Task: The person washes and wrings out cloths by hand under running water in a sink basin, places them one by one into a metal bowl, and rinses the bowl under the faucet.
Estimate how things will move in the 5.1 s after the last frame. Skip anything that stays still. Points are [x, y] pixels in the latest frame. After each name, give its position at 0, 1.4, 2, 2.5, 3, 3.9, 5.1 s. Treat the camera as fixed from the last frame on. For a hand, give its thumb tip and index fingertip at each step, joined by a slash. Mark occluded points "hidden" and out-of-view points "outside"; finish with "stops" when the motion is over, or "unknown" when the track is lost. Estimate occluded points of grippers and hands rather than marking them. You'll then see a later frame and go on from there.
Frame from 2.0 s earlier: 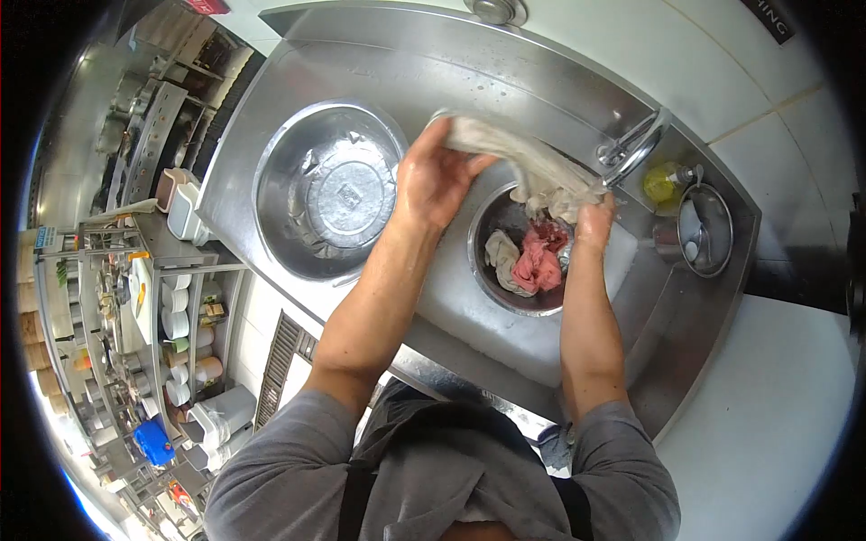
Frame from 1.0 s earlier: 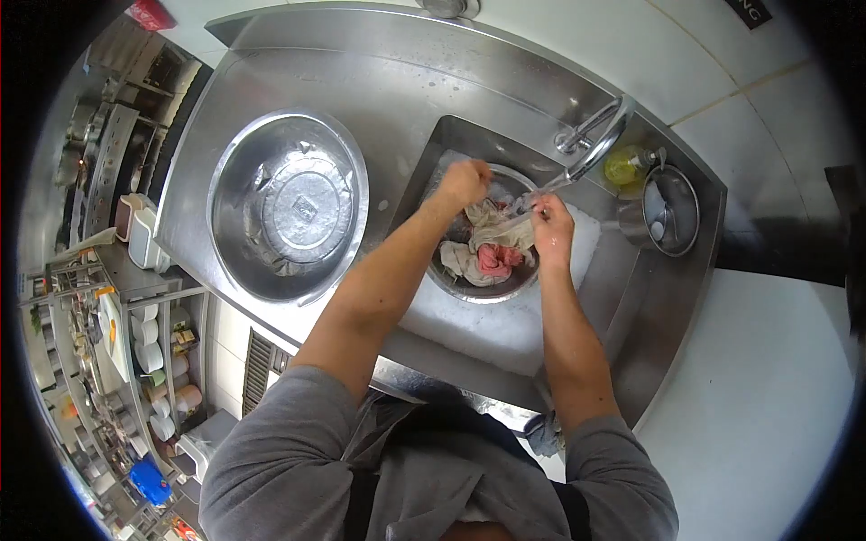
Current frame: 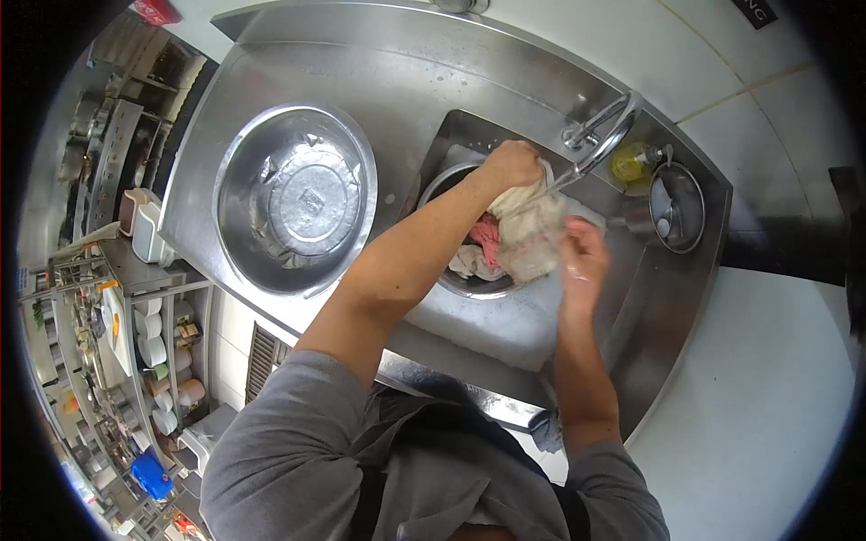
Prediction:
large beige cloth: [528, 223] [516, 218] [500, 236] [484, 268] [484, 257] [293, 211] [293, 211]
small off-white cloth: [470, 262] [470, 262] [470, 262] hidden hidden [466, 269] [536, 213]
left hand: [535, 164]/[533, 155] [491, 167]/[517, 180] [500, 258]/[506, 216] [475, 277]/[473, 255] [495, 267]/[495, 250] [288, 219]/[267, 182] [552, 180]/[549, 177]
right hand: [563, 233]/[571, 222] [514, 221]/[551, 198] [518, 213]/[511, 204] [482, 287]/[492, 255] [503, 248]/[498, 237] [477, 269]/[485, 265] [559, 208]/[565, 208]

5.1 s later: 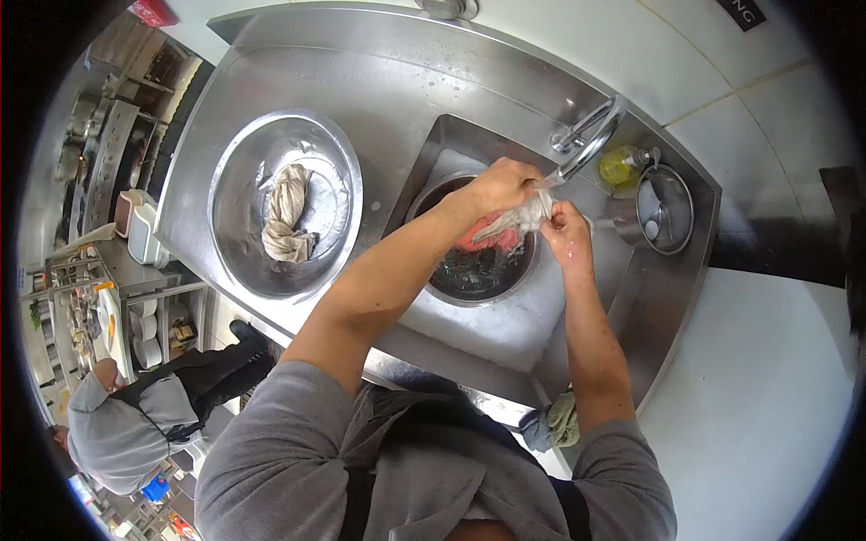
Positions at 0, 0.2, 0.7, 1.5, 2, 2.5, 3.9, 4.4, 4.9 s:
small off-white cloth: [521, 216] [518, 205] [507, 209] [474, 190] [531, 226] [535, 182] [443, 251] [468, 254] [445, 278]
left hand: [538, 184]/[536, 181] [526, 178]/[521, 177] [520, 165]/[519, 162] [501, 98]/[495, 99] [515, 183]/[518, 173] [532, 167]/[543, 164] [462, 240]/[464, 179] [465, 252]/[465, 228] [461, 292]/[462, 290]
right hand: [546, 211]/[552, 211] [560, 195]/[564, 193] [538, 204]/[547, 204] [528, 185]/[525, 173] [567, 210]/[576, 198] [496, 185]/[517, 165] [462, 219]/[469, 200] [479, 235]/[477, 225] [478, 288]/[470, 256]

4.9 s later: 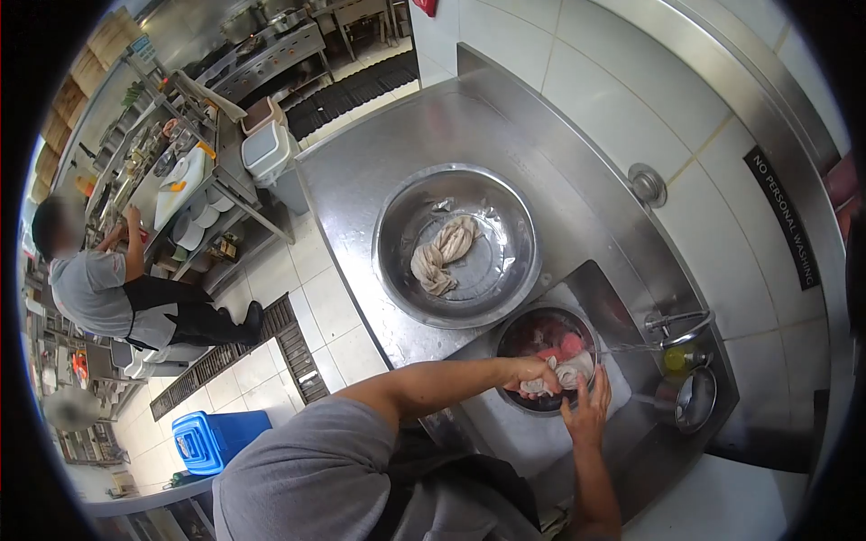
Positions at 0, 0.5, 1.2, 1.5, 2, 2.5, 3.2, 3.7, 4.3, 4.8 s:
small off-white cloth: [566, 373] [585, 361] [496, 266] stops
dark grey cloth: [535, 385] [535, 385] [535, 385] [529, 383] [591, 353] [638, 370] [641, 375] [627, 354] [656, 346] [609, 341]
left hand: [556, 390]/[555, 389] [572, 370]/[572, 358] [485, 283]/[485, 239] [464, 310]/[472, 285] [583, 341]/[592, 328] [650, 351]/[651, 348] [639, 359]/[649, 351] [647, 320]/[642, 314] [670, 327]/[663, 328] [584, 320]/[594, 331]
right hand: [569, 392]/[582, 369] [579, 362]/[588, 354] [610, 319]/[602, 329] [540, 380]/[548, 383] [609, 339]/[612, 334] [635, 377]/[639, 378] [642, 359]/[648, 354] [627, 371]/[633, 373] [608, 333]/[621, 324] [605, 352]/[621, 334]

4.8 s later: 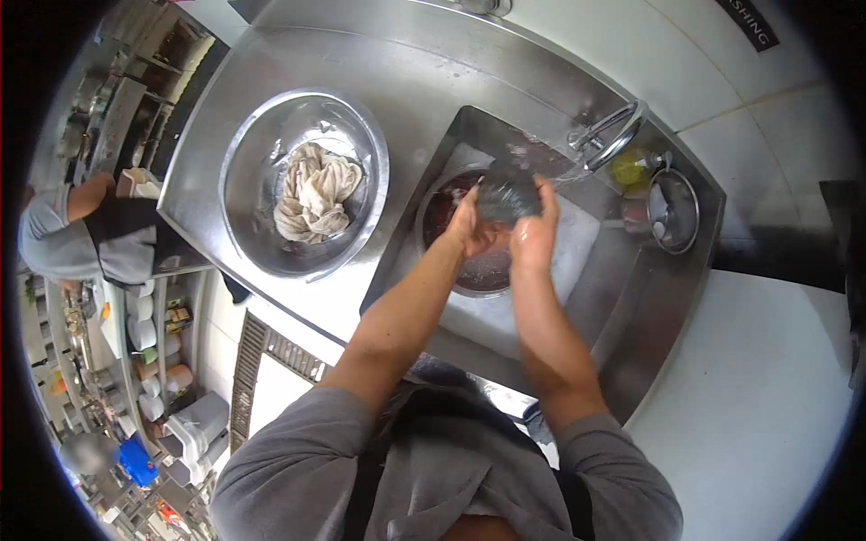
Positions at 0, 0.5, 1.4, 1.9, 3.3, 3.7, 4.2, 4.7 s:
dark grey cloth: [507, 195] [536, 221] [503, 248] [483, 286] [314, 190] stops
dark red cloth: [454, 208] [454, 208] [454, 208] [454, 208] [454, 208] [458, 219] [554, 189] [574, 215]
left hand: [480, 177]/[502, 183] [520, 163]/[540, 185] [491, 245]/[501, 229] [493, 283]/[501, 291] [319, 213]/[294, 160] [332, 248]/[332, 222] [542, 186]/[548, 168] [575, 185]/[570, 178]
right hand: [522, 204]/[532, 174] [518, 223]/[561, 200] [499, 250]/[502, 230] [512, 259]/[492, 235] [474, 189]/[485, 198] [478, 208]/[483, 213] [569, 181]/[572, 177] [578, 230]/[580, 226]

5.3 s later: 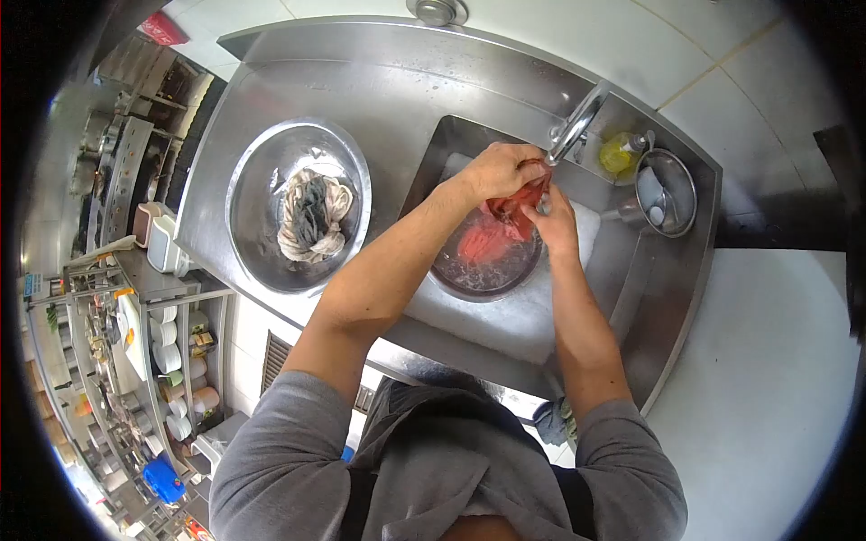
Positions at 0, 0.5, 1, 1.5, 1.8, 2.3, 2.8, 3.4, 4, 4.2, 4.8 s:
dark red cloth: [521, 196] [503, 174] [513, 202] [500, 215] [501, 211] [472, 273] [491, 240] [401, 165] [268, 214] stops
light pink cloth: [485, 204] [485, 204] [485, 204] [485, 204] [485, 204] [485, 204] [485, 204] [485, 204] [491, 194] [485, 187] [561, 231]
left hand: [543, 167]/[541, 161] [442, 174]/[465, 174] [493, 156]/[511, 167] [502, 228]/[514, 209] [489, 218]/[486, 198] [478, 273]/[480, 273] [484, 250]/[486, 236] [377, 194]/[362, 172] [317, 247]/[311, 223] [439, 206]/[444, 181] [537, 178]/[542, 172]
right hand: [527, 200]/[543, 178] [519, 177]/[521, 156] [502, 215]/[537, 184] [506, 190]/[504, 187] [499, 212]/[496, 201] [491, 258]/[480, 235] [496, 224]/[493, 219] [512, 171]/[515, 164] [516, 185]/[518, 184] [506, 174]/[509, 173] [602, 218]/[606, 214]

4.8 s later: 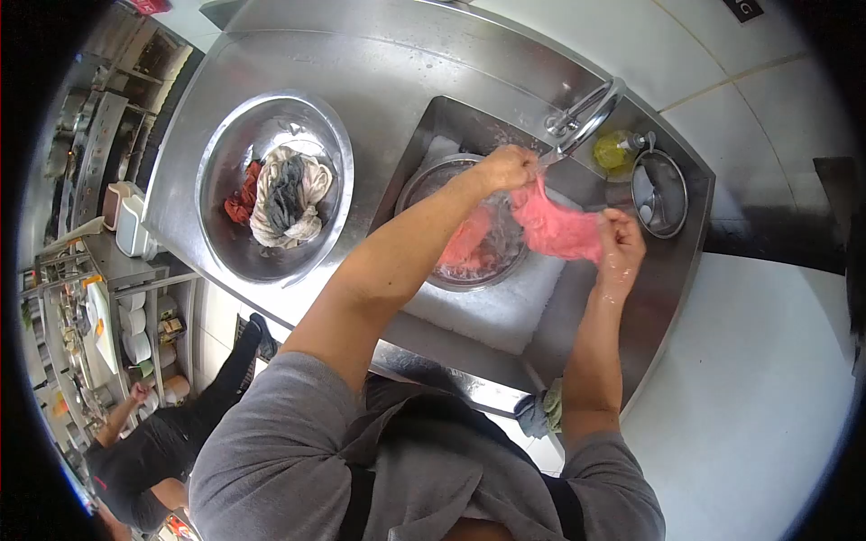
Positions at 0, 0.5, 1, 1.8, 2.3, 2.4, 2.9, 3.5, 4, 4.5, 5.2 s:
light pink cloth: [558, 226] [511, 161] [458, 215] [469, 209] [481, 225] [479, 225] [349, 169] [311, 199] stops
salmon pink cloth: [467, 241] [467, 241] [467, 241] [467, 241] [467, 241] [467, 241] [467, 241] [454, 218] [503, 192] [526, 183] [591, 220]
left hand: [532, 169]/[538, 163] [512, 150]/[522, 149] [443, 190]/[462, 195] [476, 188]/[493, 176] [470, 225]/[474, 206] [469, 221]/[471, 210] [346, 192]/[324, 169] [338, 197]/[328, 166] [518, 169]/[517, 167] [531, 170]/[535, 161] [547, 182]/[543, 192]
right hand: [601, 216]/[604, 212] [485, 175]/[500, 154] [466, 215]/[480, 189] [465, 199]/[469, 172] [476, 224]/[475, 214] [469, 233]/[466, 219] [507, 165]/[505, 164] [490, 206]/[489, 213] [548, 170]/[539, 176] [599, 160]/[580, 165] [712, 189]/[688, 178]

